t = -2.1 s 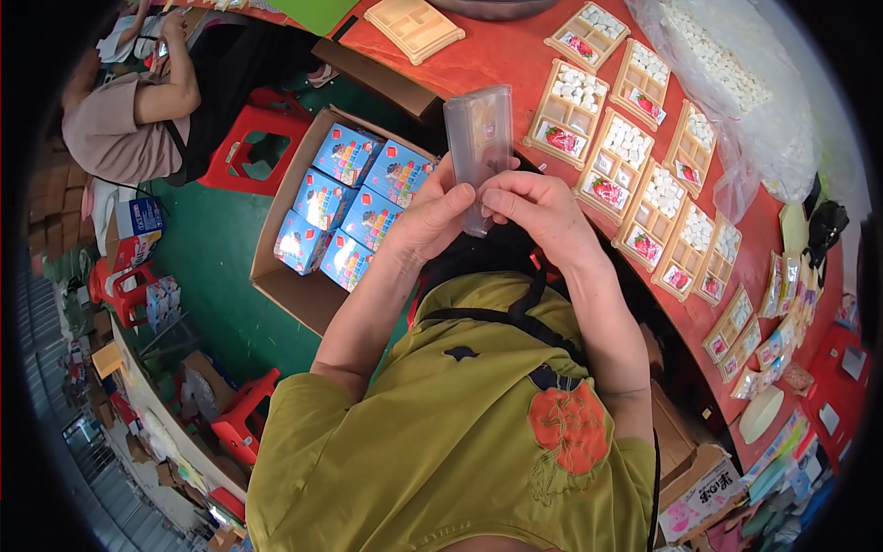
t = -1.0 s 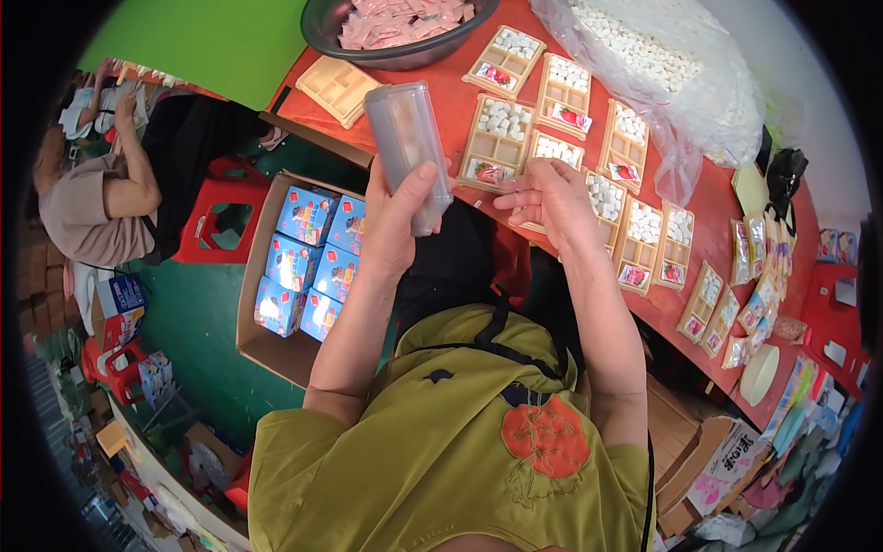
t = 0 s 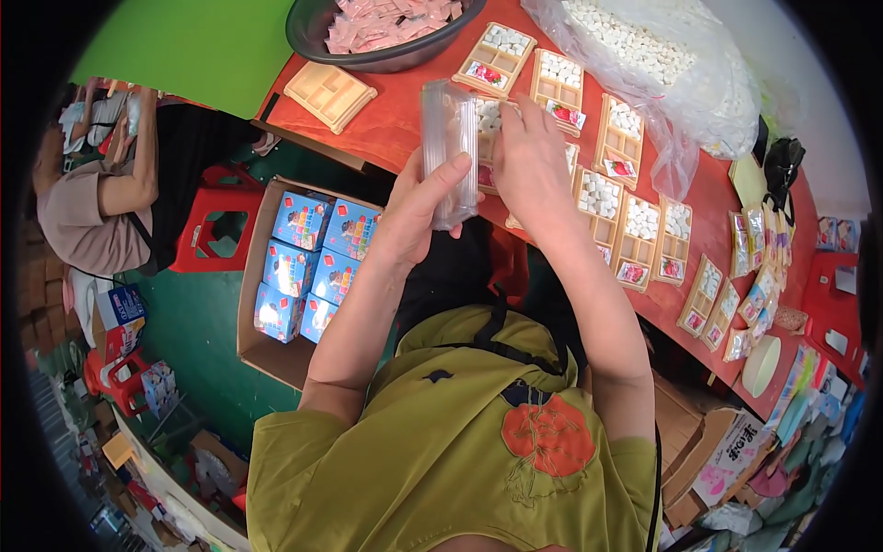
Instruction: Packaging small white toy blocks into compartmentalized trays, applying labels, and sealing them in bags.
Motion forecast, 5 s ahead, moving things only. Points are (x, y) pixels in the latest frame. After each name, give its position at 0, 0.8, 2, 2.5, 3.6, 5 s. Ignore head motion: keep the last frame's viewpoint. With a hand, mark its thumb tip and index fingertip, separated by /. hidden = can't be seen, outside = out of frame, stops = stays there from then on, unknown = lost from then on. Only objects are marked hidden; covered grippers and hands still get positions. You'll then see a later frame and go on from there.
stack of clear plastic lids: (450, 152) (411, 164) (500, 189) (475, 195) (531, 178) (483, 189)
clear plastic lid: (490, 145) hidden (463, 146) stops
clear plastic lid: hidden hidden hidden (524, 215) (559, 204) (528, 173)
left hand: (464, 156)/(462, 149) (423, 172)/(415, 157) (498, 222)/(477, 159) (502, 221)/(469, 178) (548, 181)/(532, 165) (497, 196)/(487, 174)
right hand: (500, 138)/(510, 105) (463, 127)/(481, 94) (508, 242)/(503, 236) (520, 234)/(520, 241) (572, 207)/(575, 199) (544, 177)/(558, 154)

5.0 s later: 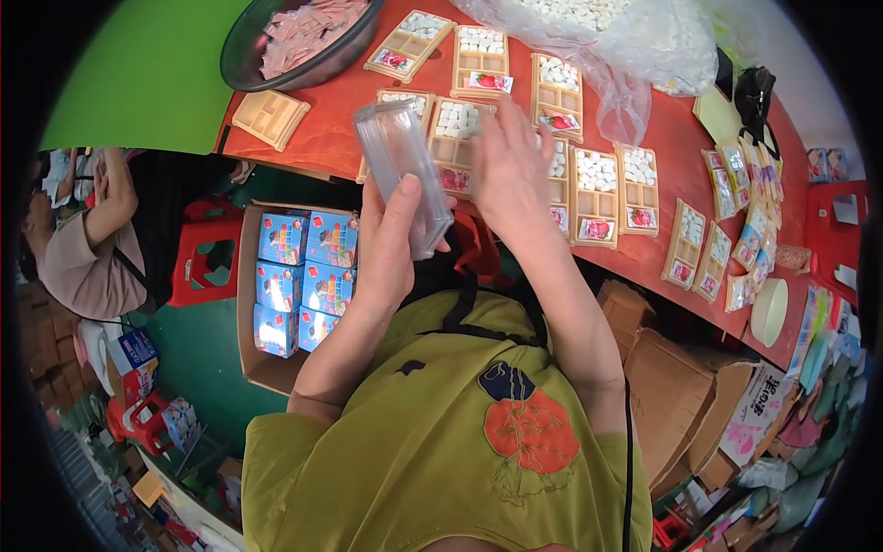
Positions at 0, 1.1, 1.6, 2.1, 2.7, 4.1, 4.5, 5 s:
stack of clear plastic lids: (403, 172) (496, 176) (501, 186) (510, 193) (505, 190) (502, 193) (503, 190) (532, 207)
left hand: (410, 175)/(411, 158) (468, 178)/(512, 186) (483, 191)/(506, 175) (492, 196)/(519, 187) (477, 194)/(525, 202) (526, 215)/(502, 175) (527, 222)/(497, 173) (537, 244)/(531, 191)
right hand: (478, 149)/(488, 123) (506, 215)/(497, 219) (509, 217)/(498, 224) (515, 226)/(502, 227) (512, 222)/(499, 224) (531, 229)/(527, 220) (523, 248)/(518, 233) (525, 268)/(527, 270)

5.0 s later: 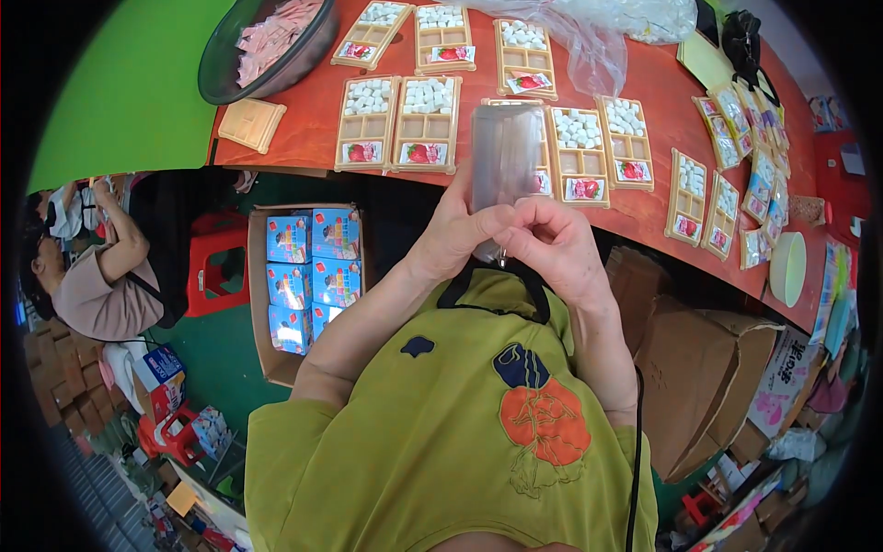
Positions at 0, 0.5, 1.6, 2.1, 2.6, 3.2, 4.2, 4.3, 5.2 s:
stack of clear plastic lids: (502, 168) (513, 176) (500, 164) (511, 174) (515, 182) (518, 179) (495, 179) (496, 179) (294, 128)
clear plastic lid: hidden hidden hidden hidden hidden hidden (520, 193) (521, 193) (602, 180)
left hand: (509, 204)/(504, 154) (508, 198)/(527, 183) (500, 186)/(501, 147) (492, 187)/(513, 166) (495, 193)/(521, 173) (494, 192)/(518, 176) (488, 185)/(509, 171) (491, 187)/(509, 173) (305, 120)/(298, 114)
right hand: (503, 232)/(506, 234) (513, 226)/(505, 228) (505, 225)/(501, 218) (501, 221)/(492, 223) (504, 223)/(493, 228) (501, 226)/(492, 230) (506, 221)/(504, 227) (508, 221)/(505, 226) (614, 200)/(601, 200)

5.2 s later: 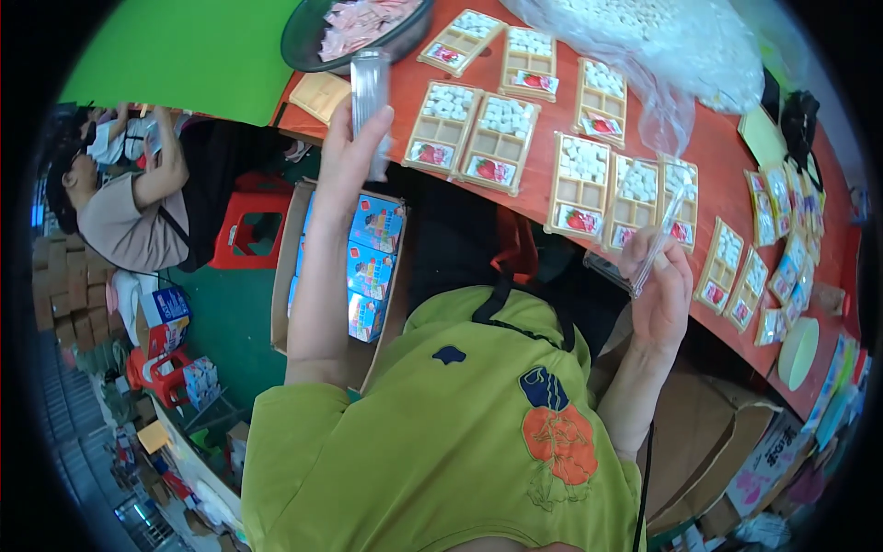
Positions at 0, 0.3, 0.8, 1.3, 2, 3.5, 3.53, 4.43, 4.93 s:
clear plastic lid: (651, 232) (626, 221) (584, 211) (594, 208) (583, 208) (596, 235) (599, 234) (610, 194) (577, 187)
clear plastic lid: hidden hidden hidden hidden hidden (573, 244) (571, 241) (507, 175) (543, 195)
left hand: (384, 108)/(374, 101) (400, 123)/(351, 96) (435, 130)/(407, 115) (571, 239)/(586, 213) (561, 239)/(580, 223) (576, 248)/(600, 213) (575, 249)/(595, 211) (508, 175)/(520, 152) (543, 178)/(553, 162)
right hand: (658, 253)/(646, 250) (637, 247)/(623, 244) (596, 239)/(590, 245) (584, 225)/(579, 228) (579, 223)/(571, 219) (573, 258)/(568, 260) (576, 260)/(571, 263) (614, 199)/(611, 205) (604, 197)/(607, 192)

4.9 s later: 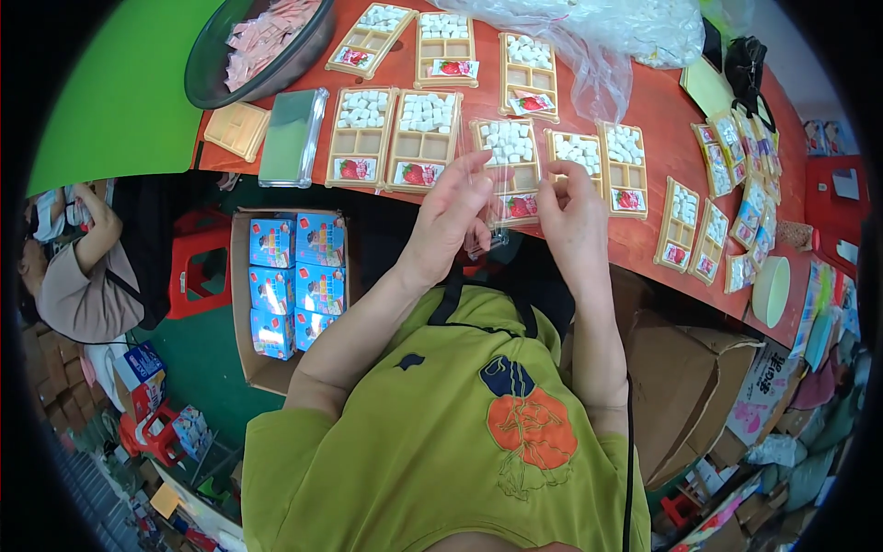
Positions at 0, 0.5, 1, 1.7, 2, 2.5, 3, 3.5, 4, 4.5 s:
clear plastic lid: (480, 193) (475, 185) (516, 181) (581, 182) (587, 182) (588, 179) (581, 188) stops
beige tray of white blocks: (578, 168) (578, 168) (578, 168) (577, 181) (584, 182) (587, 179) (580, 189) stops
left hand: (477, 177)/(486, 154) (471, 177)/(478, 154) (503, 179)/(497, 147) (582, 250)/(572, 195) (575, 239)/(582, 208) (575, 243)/(585, 222) (544, 200)/(529, 153) (543, 192)/(531, 136) (540, 192)/(537, 151) (426, 199)/(417, 176)
right hand: (546, 182)/(549, 175) (518, 177)/(530, 142) (560, 176)/(559, 153) (601, 165)/(605, 149) (602, 170)/(609, 156) (585, 159)/(593, 139) (576, 154)/(585, 137) (579, 159)/(572, 131) (581, 159)/(585, 133) (526, 105)/(532, 99)

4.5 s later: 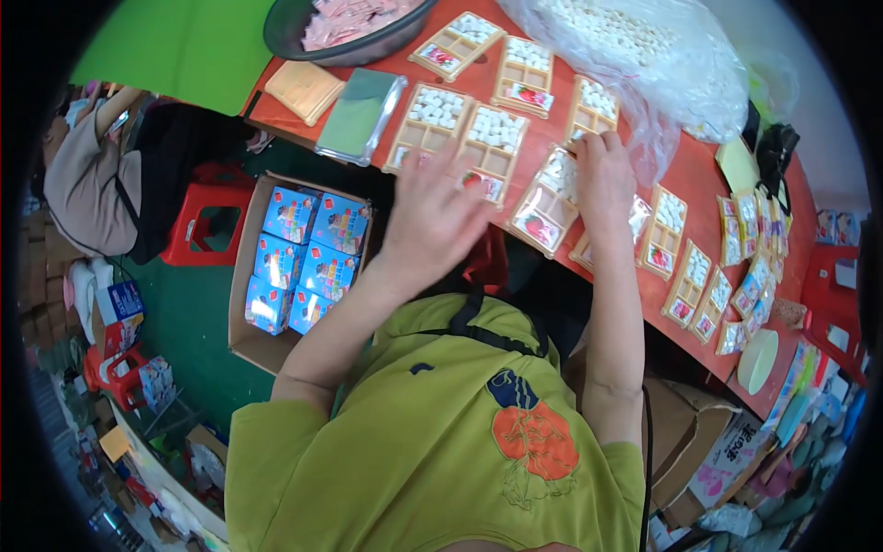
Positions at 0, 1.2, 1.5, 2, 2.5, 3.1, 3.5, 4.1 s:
stack of clear plastic lids: (360, 116) (451, 169) (541, 192) (613, 226) (651, 226) (658, 242) (656, 233) (642, 225)
left hand: (482, 208)/(480, 184) (472, 247)/(470, 167) (556, 270)/(561, 200) (622, 297)/(621, 226) (673, 276)/(656, 227) (675, 282)/(659, 241) (674, 269)/(657, 238) (658, 237)/(650, 239)
right hand: (583, 146)/(588, 142) (464, 210)/(459, 204) (552, 234)/(541, 226) (625, 259)/(615, 262) (691, 246)/(690, 244) (663, 246)/(673, 233) (665, 216)/(682, 211) (662, 212)/(681, 200)

